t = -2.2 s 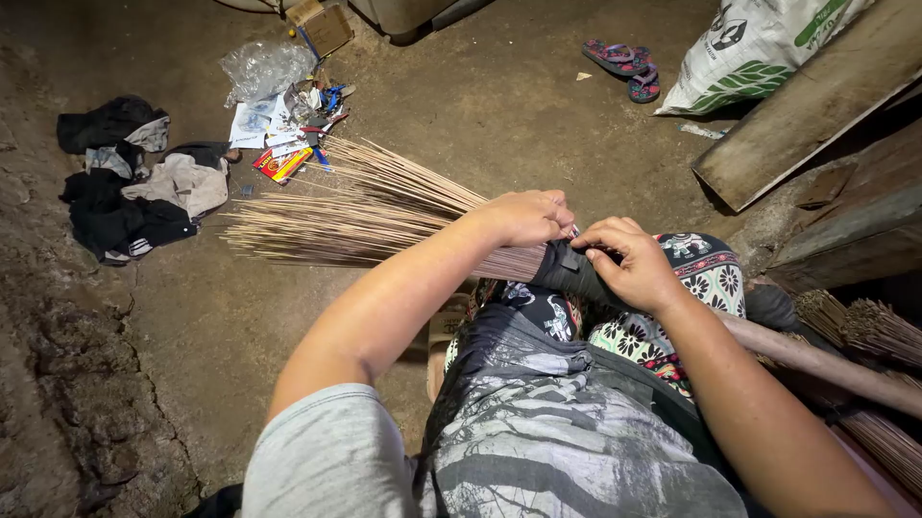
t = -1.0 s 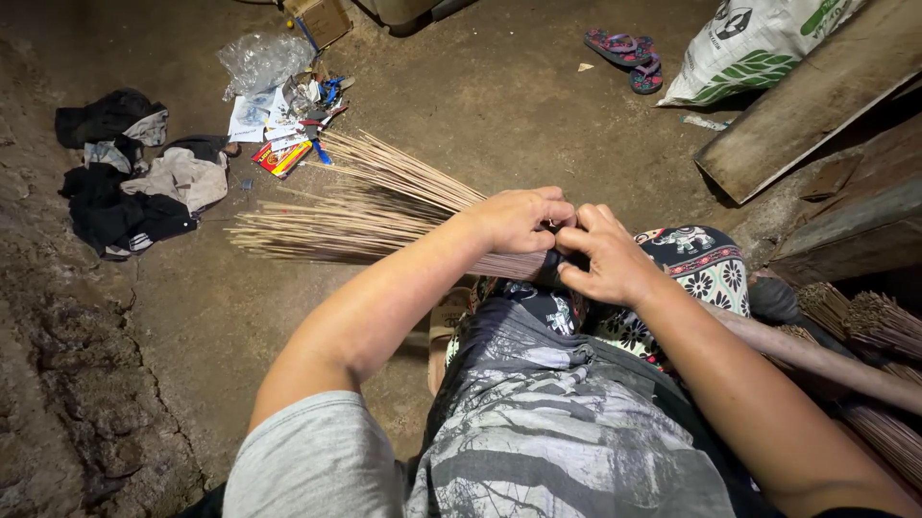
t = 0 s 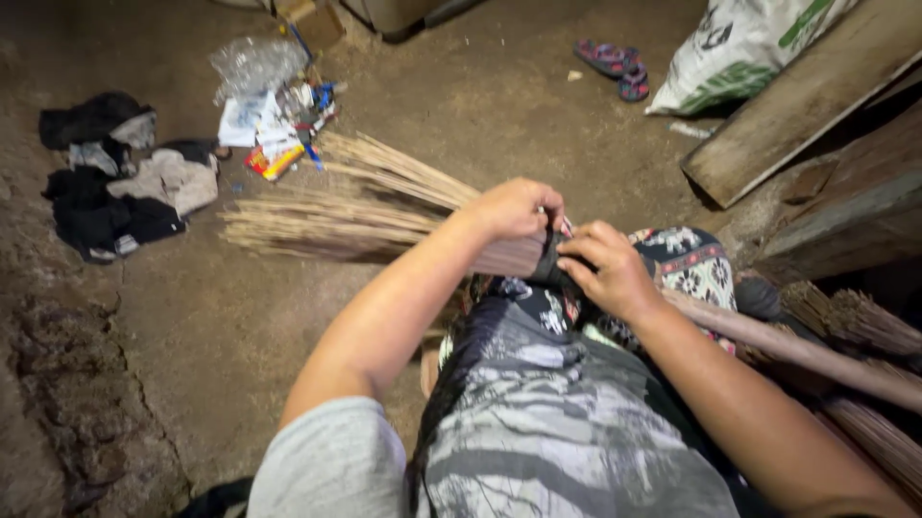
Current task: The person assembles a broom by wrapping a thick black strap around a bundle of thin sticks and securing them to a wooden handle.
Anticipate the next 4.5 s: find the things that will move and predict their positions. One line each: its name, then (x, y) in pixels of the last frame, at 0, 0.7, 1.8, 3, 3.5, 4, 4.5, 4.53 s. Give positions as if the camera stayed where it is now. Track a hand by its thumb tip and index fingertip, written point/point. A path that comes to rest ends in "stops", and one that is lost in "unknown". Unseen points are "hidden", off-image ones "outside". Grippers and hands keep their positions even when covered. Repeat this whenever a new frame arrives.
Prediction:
stick broom with wooden handle: (497, 255) (498, 258) (446, 236) (445, 229) (469, 206) (469, 208) stops
black rubber strap: (555, 259) (554, 267) (553, 273) (563, 260) (584, 263) stops
left hand: (544, 222)/(558, 221) (536, 219)/(549, 219) (532, 221)/(543, 221) (544, 214)/(543, 211) (520, 263)/(519, 253) (549, 300)/(525, 278) (568, 281)/(575, 295) (570, 265)/(577, 279)
right hand: (560, 263)/(563, 249) (563, 255)/(555, 237) (565, 261)/(551, 254) (574, 290)/(563, 235) (591, 263)/(566, 247) stops

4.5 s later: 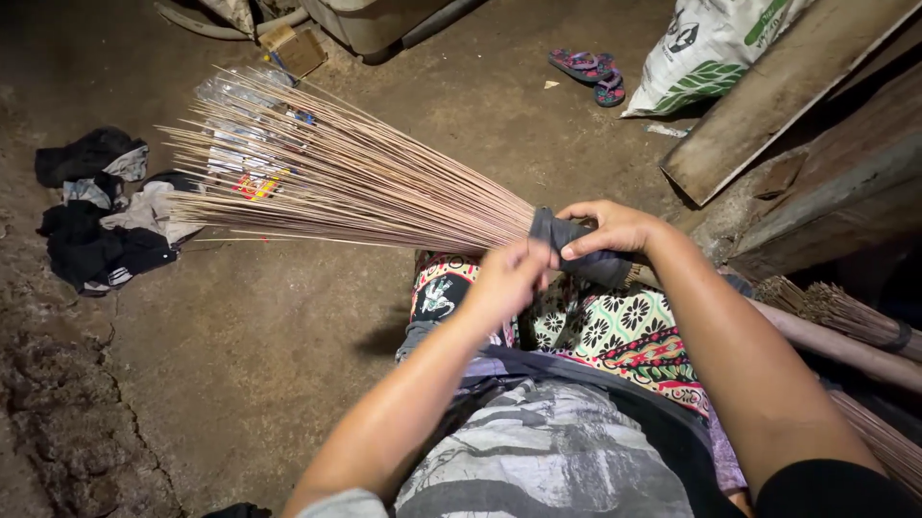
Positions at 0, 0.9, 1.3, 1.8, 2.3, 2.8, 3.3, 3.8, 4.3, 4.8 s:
stick broom with wooden handle: (454, 209) (450, 210) (437, 202) (456, 197) (457, 209) (434, 208) (458, 215) (444, 211) (494, 229) (441, 211)
black rubber strap: (562, 248) (556, 263) (573, 224) (552, 248) (560, 257) (562, 248) (565, 255) (569, 257) (559, 199) (561, 256)
left hand: (545, 250)/(553, 263) (561, 304)/(561, 305) (567, 180)/(561, 157) (553, 305)/(540, 289) (569, 304)/(571, 315) (558, 135)/(536, 104) (556, 294)/(532, 280) (557, 236)/(555, 247) outside (547, 155)/(543, 120)

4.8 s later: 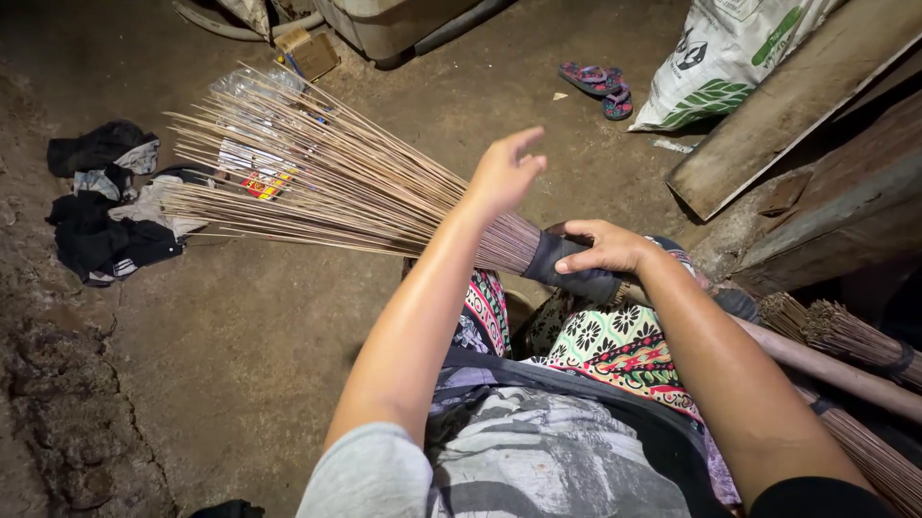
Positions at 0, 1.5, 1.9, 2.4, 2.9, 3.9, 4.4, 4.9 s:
stick broom with wooden handle: (439, 216) (452, 220) (456, 223) stops
black rubber strap: (556, 262) (552, 252) (570, 225) (584, 233) (565, 259) (567, 241) (591, 227) (566, 255)
left hand: (543, 162)/(540, 128) (519, 238)/(528, 239) (522, 246)/(531, 247) (520, 244)/(525, 239) (519, 241)/(528, 244) (524, 242)/(533, 252) (523, 241)/(534, 248) (519, 241)/(535, 244)
right hand: (563, 269)/(547, 238) (552, 227)/(544, 223) (614, 130)/(610, 129) (704, 25)/outside (559, 239)/(545, 210) (590, 169)/(604, 153) outside (586, 267)/(581, 234)

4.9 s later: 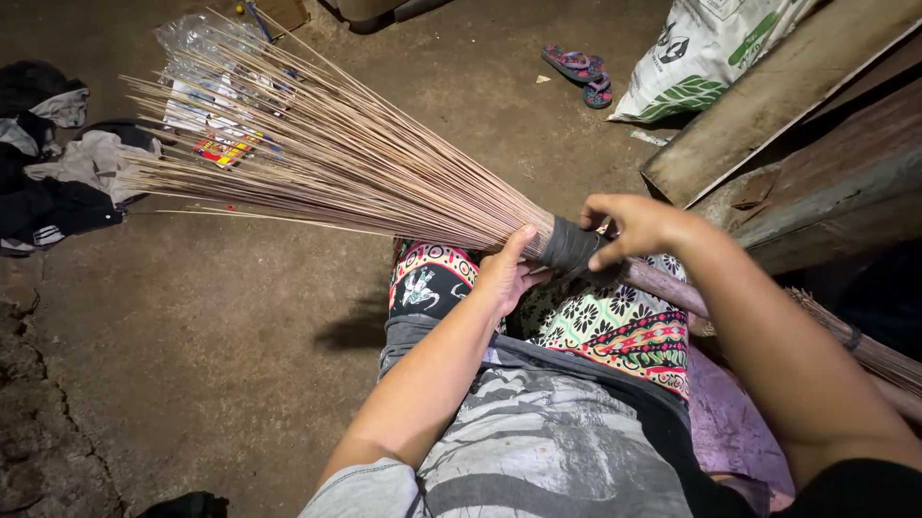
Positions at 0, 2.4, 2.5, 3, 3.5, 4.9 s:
black rubber strap: (573, 248) (585, 257) (586, 257) (585, 252) (615, 180) (583, 241)
right hand: (595, 261)/(590, 226) outside (652, 113)/(646, 106) (601, 231)/(602, 213) outside/(726, 1) (848, 101)/(916, 49)

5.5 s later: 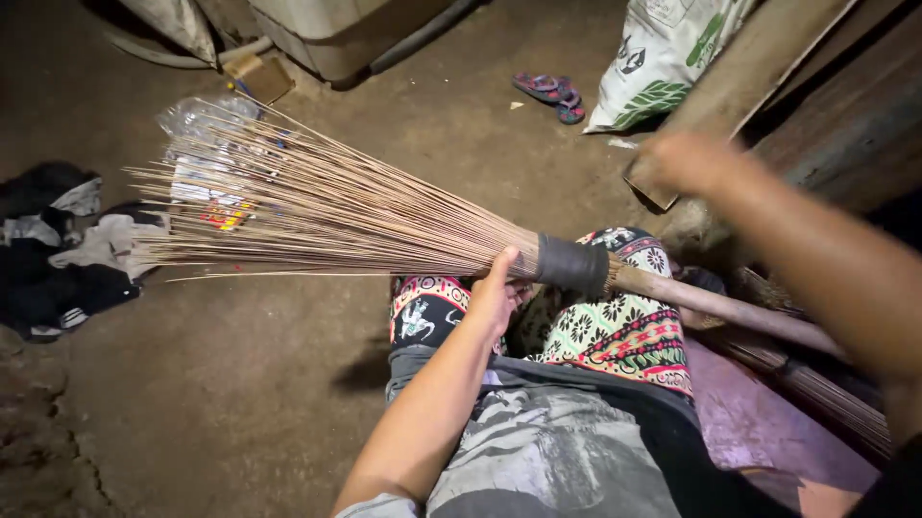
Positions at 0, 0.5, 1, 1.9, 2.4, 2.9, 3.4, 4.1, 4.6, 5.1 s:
black rubber strap: (572, 266) (553, 262) (524, 279) (532, 264) (536, 257) (557, 239) (554, 268) (562, 267) (567, 250) (564, 259)
right hand: (638, 191)/(642, 153) (536, 288)/(522, 235) (534, 276)/(528, 251) unknown

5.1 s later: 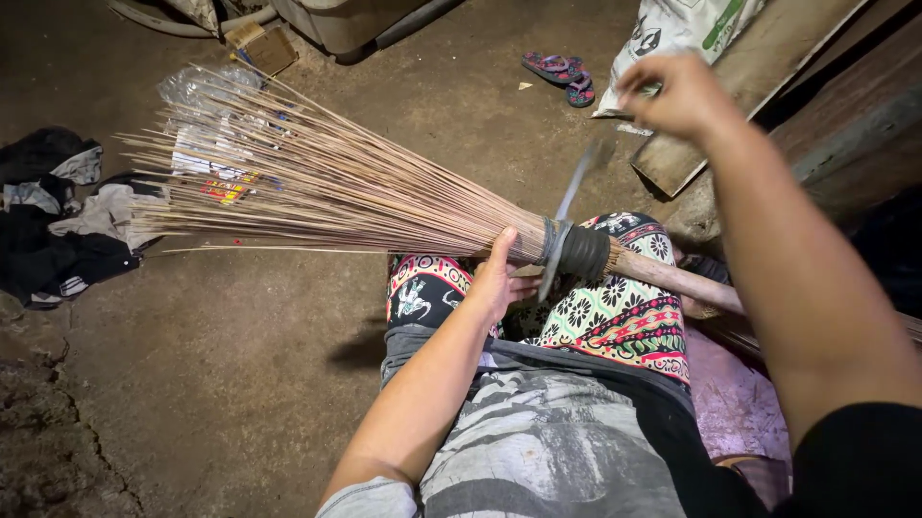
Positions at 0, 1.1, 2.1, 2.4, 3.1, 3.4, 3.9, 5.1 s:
black rubber strap: (572, 240) (576, 219) (573, 243) (580, 247) (562, 244) (576, 237) (578, 230) (558, 238)
left hand: (510, 231)/(534, 253) (508, 228)/(521, 239) (510, 226)/(534, 238) (510, 225)/(536, 245) stops
right hand: (623, 103)/(619, 89) outside (586, 266)/(573, 222) (620, 253)/(602, 222) (571, 268)/(557, 250) (574, 182)/(572, 174) (637, 77)/(628, 46) (571, 212)/(572, 201)

